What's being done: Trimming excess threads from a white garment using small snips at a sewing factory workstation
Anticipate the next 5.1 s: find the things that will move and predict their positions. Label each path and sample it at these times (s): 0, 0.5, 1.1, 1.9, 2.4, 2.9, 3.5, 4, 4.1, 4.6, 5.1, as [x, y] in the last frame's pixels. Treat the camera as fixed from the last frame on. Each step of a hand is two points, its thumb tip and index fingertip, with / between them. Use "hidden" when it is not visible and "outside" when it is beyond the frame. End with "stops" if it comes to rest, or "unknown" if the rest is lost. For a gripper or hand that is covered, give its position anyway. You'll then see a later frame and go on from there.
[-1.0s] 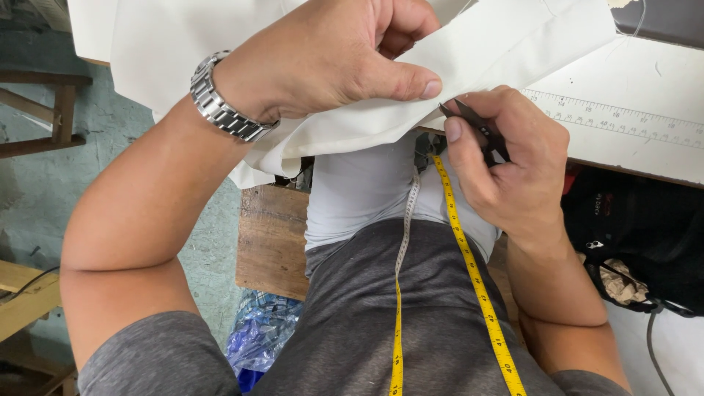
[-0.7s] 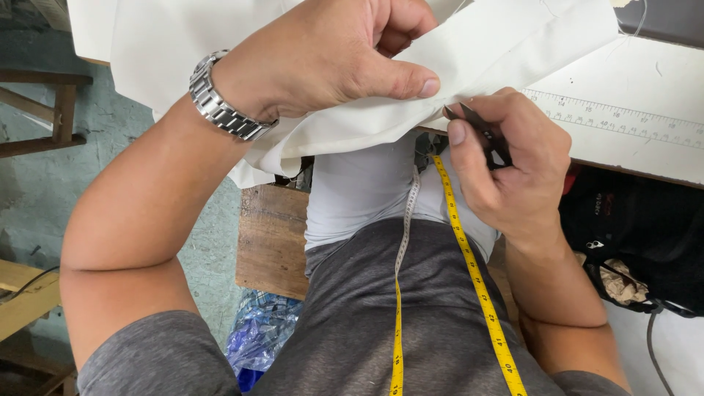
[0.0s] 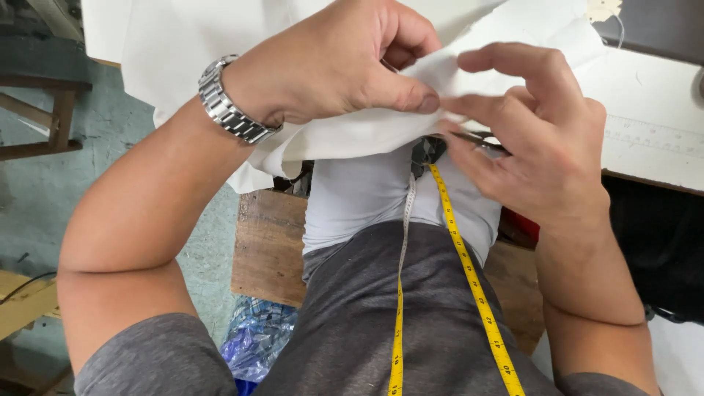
white garment: [341, 61] outside outside outside outside outside outside outside outside [383, 3] [383, 7]
small black thread snips: [481, 140] [615, 103] [539, 35] [568, 119] [550, 116] [531, 112] [515, 121] [536, 127] [532, 126] [536, 124] [526, 128]
left hand: [437, 103]/[429, 96] [369, 114]/[356, 115] [341, 8]/[336, 29] [486, 94]/[506, 86] [491, 85]/[497, 66] [468, 103]/[480, 72] [470, 106]/[478, 70] [471, 109]/[482, 91] [471, 109]/[483, 91] [476, 112]/[488, 93] [474, 114]/[485, 99]
right hand: [447, 117]/[459, 105] [551, 80]/[553, 77] [518, 59]/[550, 26] [540, 80]/[550, 83] [644, 147]/[635, 116] [529, 100]/[520, 96] [510, 106]/[506, 103] [515, 105]/[533, 104] [508, 106]/[525, 106] [513, 105]/[527, 106] [505, 107]/[518, 110]

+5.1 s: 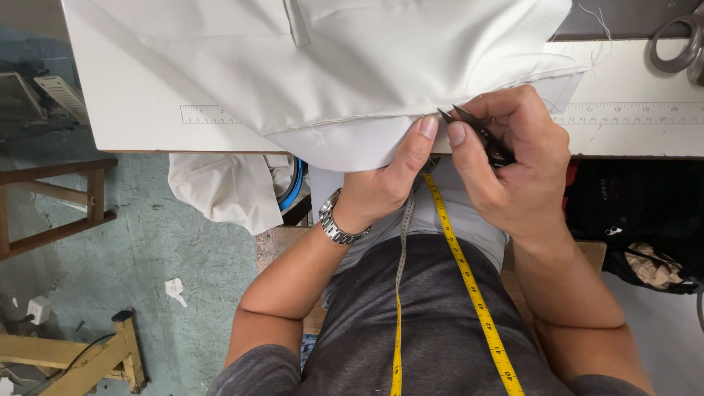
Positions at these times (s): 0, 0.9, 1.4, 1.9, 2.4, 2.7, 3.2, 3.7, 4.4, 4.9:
white garment: [328, 57] [330, 60] [333, 59] [317, 42] [325, 23] [368, 39] [377, 40] [377, 32] [362, 34] [362, 33]
small black thread snips: [481, 135] [519, 136] [499, 138] [492, 149] [594, 120] [460, 119] [444, 128] [443, 131] [464, 117] [482, 106]
left hand: [433, 131]/[442, 114] [438, 132]/[451, 108] [391, 139]/[407, 113] [427, 240]/[427, 220] [411, 89]/[352, 107] [408, 81]/[337, 86] [411, 84]/[339, 79] [410, 84]/[339, 83] [409, 82]/[339, 78] [412, 83]/[340, 77]
right hand: [457, 121]/[470, 121] [456, 115]/[475, 95] [475, 115]/[486, 120] [483, 130]/[464, 119] [553, 106]/[560, 87] [439, 112]/[451, 115] [423, 120]/[435, 129] [422, 122]/[436, 133] [440, 110]/[444, 116] [423, 111]/[445, 96]

